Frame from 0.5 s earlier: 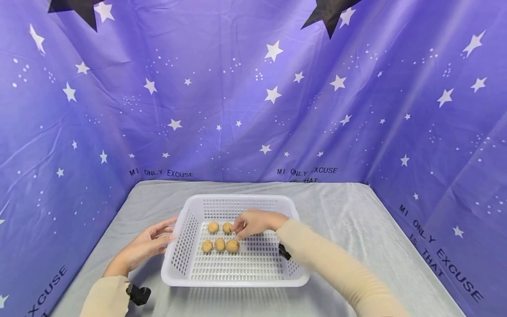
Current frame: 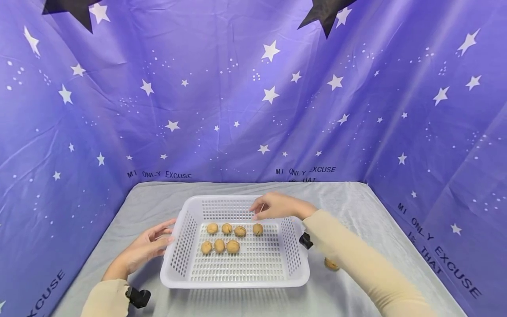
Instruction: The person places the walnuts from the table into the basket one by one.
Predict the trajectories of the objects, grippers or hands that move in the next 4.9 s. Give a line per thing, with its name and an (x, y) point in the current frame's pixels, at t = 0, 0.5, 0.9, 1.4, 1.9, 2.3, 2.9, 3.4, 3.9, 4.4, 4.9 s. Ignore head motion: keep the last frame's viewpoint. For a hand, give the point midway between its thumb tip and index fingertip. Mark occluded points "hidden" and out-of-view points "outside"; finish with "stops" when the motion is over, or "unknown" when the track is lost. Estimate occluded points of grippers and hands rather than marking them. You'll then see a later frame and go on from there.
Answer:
light brown walnut: (333, 251) (333, 251) (333, 251) (334, 252) (332, 244) (321, 220) (280, 218) (250, 238) (246, 246) stops
right hand: (256, 217) (298, 210) (321, 229) (333, 251) (332, 243) (323, 220) (280, 218) (251, 241) (246, 249) (248, 241) (268, 222)

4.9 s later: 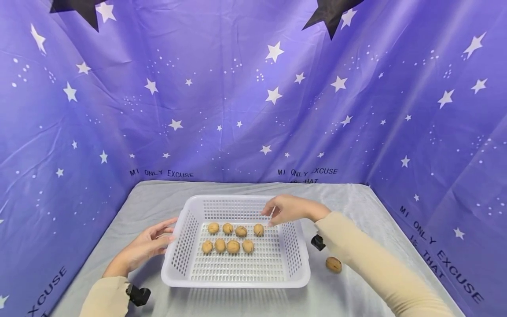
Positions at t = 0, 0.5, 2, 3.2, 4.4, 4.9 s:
darker brown walnut: (334, 264) (334, 264) (329, 245) (263, 230) (260, 244) (260, 244)
right hand: (270, 223) (304, 223) (329, 245) (264, 229) (262, 243) (265, 233)

